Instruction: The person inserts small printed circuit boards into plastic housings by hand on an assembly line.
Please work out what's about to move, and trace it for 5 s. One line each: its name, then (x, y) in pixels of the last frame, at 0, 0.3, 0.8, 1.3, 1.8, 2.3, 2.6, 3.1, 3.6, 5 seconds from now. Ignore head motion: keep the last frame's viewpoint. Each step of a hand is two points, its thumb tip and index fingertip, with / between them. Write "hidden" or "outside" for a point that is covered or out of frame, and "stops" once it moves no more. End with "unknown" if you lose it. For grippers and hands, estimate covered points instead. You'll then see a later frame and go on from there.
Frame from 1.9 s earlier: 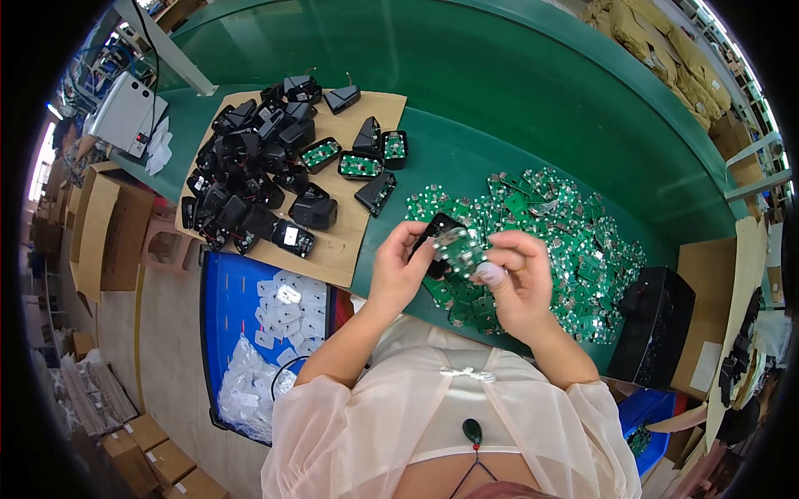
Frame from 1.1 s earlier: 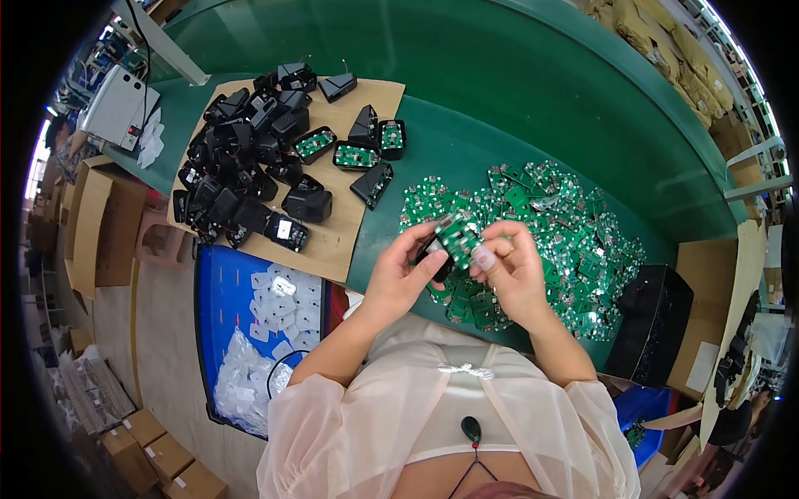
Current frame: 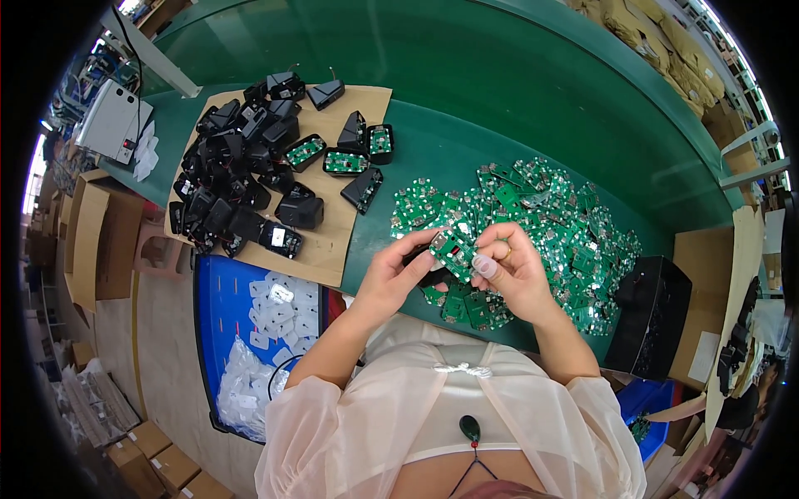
black plastic housing: (431, 259) (427, 255) (427, 261) (429, 259) (422, 263) (409, 236) (404, 234) (423, 246) (427, 249) (469, 243)
green circuit board: (454, 252) (447, 259) (446, 252) (444, 253) (434, 255) (425, 240) (420, 230) (442, 253) (438, 251) (490, 234)
left hand: (434, 256)/(441, 232) (434, 250)/(440, 227) (434, 249)/(446, 231) (446, 261)/(449, 234) (438, 266)/(441, 236) (411, 256)/(417, 248) (408, 245)/(411, 238) (431, 251)/(428, 228) (431, 254)/(427, 222) (473, 252)/(454, 203)
right hand: (479, 257)/(481, 239) (463, 269)/(467, 254) (452, 261)/(454, 248) (448, 264)/(455, 254) (442, 262)/(443, 246) (432, 263)/(442, 254) (429, 261)/(442, 248) (458, 258)/(460, 249) (456, 272)/(456, 261) (506, 238)/(507, 205)

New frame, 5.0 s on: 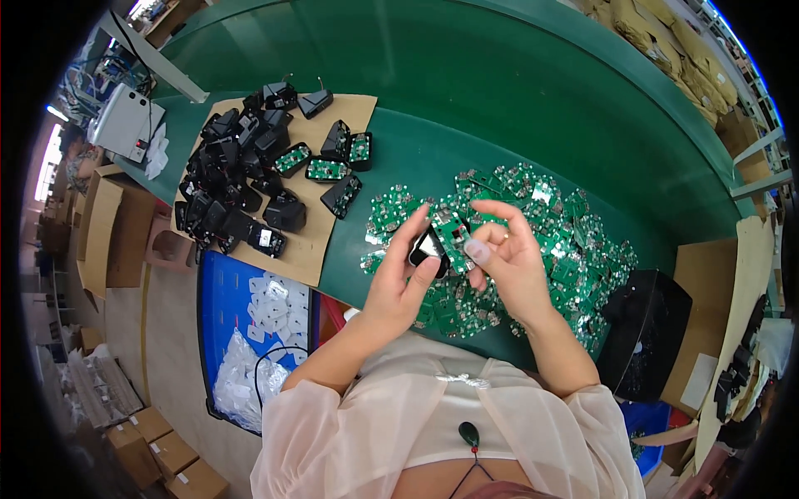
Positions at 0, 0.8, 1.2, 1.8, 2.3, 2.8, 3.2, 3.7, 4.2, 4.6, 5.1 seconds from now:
black plastic housing: (432, 249) (460, 263) (438, 254) (387, 226) (342, 180) (319, 192) stops
green circuit board: (453, 241) (468, 275) (434, 255) (382, 223) (344, 176) hidden hidden hidden hidden hidden hidden
black plastic housing: (315, 102) (315, 102) (315, 102) (315, 102) (315, 102) (322, 103) (366, 134) (365, 252) (355, 244) (364, 232) (378, 230)
green circuit board: hidden hidden hidden hidden hidden hidden hidden hidden hidden (411, 201) (397, 215)
left hand: (435, 259)/(419, 210) (450, 276)/(455, 248) (423, 269)/(426, 231) (380, 231)/(378, 202) (336, 178)/(328, 165) (318, 113)/(307, 93) (353, 161)/(344, 110) (372, 266)/(365, 231) (353, 248)/(349, 224) (367, 234)/(362, 218) (387, 231)/(377, 211)
right hand: (468, 246)/(475, 212) (489, 294)/(477, 278) (454, 275)/(441, 255) (397, 243)/(385, 196) (382, 203)/(375, 170) (421, 193)/(417, 181) (412, 178)/(422, 143) (423, 205)/(419, 176) (405, 213)/(382, 194) (433, 212)/(434, 198) (413, 231)/(420, 216)

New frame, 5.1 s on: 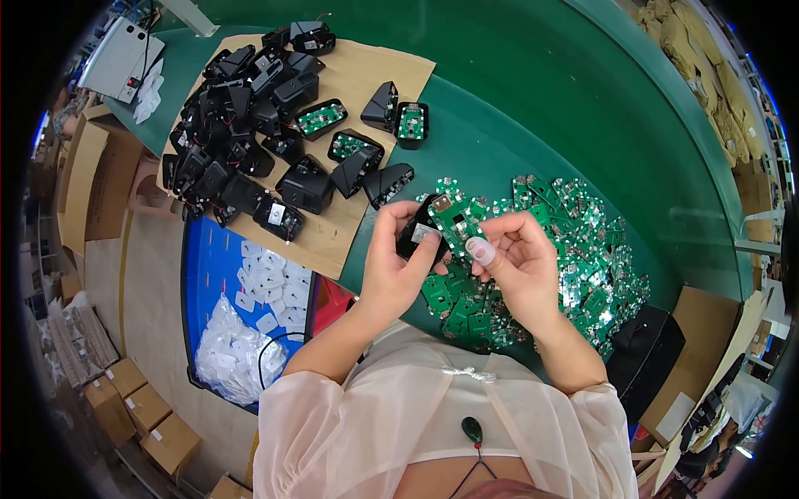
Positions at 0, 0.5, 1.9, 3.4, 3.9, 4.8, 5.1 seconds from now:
black plastic housing: (423, 230) (439, 241) (443, 243) (435, 250) (436, 257) (435, 228) (371, 122)
green circuit board: (457, 223) (452, 234) (454, 241) (430, 280) (456, 257) (439, 225) (371, 122)
left hand: (436, 234)/(426, 206) (450, 246)/(444, 219) (448, 248)/(445, 211) (437, 259)/(437, 225) (432, 265)/(426, 236) (429, 237)/(420, 198) (366, 118)/(355, 105)
right hand: (475, 247)/(483, 229) (466, 251)/(469, 228) (470, 264)/(473, 253) (453, 293)/(449, 275) (468, 267)/(462, 252) (437, 250)/(437, 198) (453, 237)/(450, 199)

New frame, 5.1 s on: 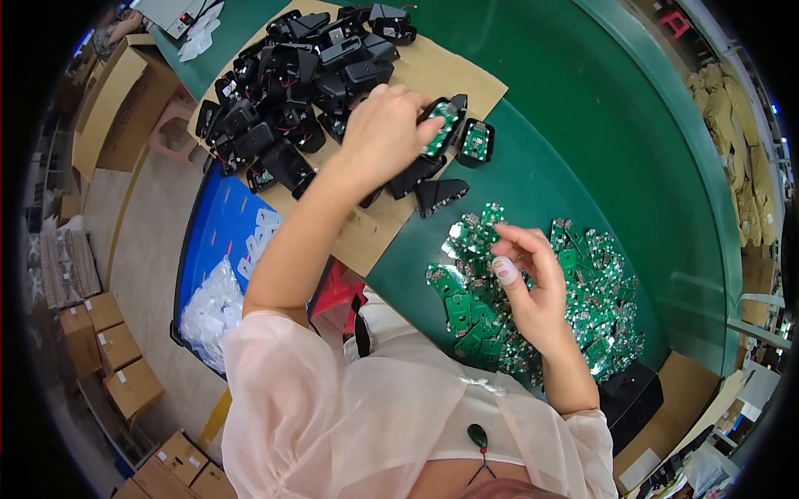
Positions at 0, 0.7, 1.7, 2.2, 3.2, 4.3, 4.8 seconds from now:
black plastic housing: (368, 74) (426, 89) (433, 248) (458, 255) (477, 275) (476, 269) (481, 279)
green circuit board: hidden hidden hidden (538, 232) (506, 275) (507, 268) (508, 267)
left hand: (435, 123)/(426, 107) (438, 111)/(425, 67) (429, 248)/(432, 219) (460, 247)/(463, 235) (499, 281)/(499, 252) (494, 273)/(497, 243) (496, 280)/(505, 244)
right hand: (495, 263)/(501, 226) (519, 264)/(521, 226) (501, 228)/(497, 199) (548, 250)/(550, 233) (509, 290)/(525, 259) (519, 295)/(527, 285) (519, 304)/(521, 281)

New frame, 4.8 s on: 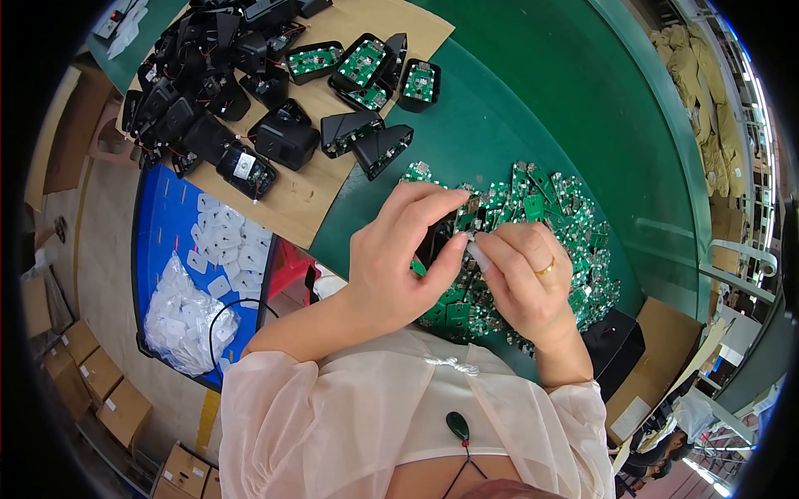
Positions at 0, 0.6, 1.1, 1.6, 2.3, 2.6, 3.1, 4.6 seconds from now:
black plastic housing: (437, 237) (430, 233) (422, 226) (435, 219) (429, 239) (428, 235) (426, 240) (431, 232)
left hand: (455, 237)/(461, 194) (451, 230)/(453, 195) (443, 223)/(448, 191) (450, 238)/(462, 227) (457, 246)/(465, 225) (447, 229)/(454, 191) (447, 229)/(455, 196) (433, 245)/(436, 186)
right hand: (485, 261)/(485, 236) (474, 258)/(475, 235) (467, 248)/(468, 231) (477, 238)/(476, 236) (474, 254)/(484, 241) (473, 256)/(480, 242) (472, 255)/(475, 233) (492, 249)/(518, 205)

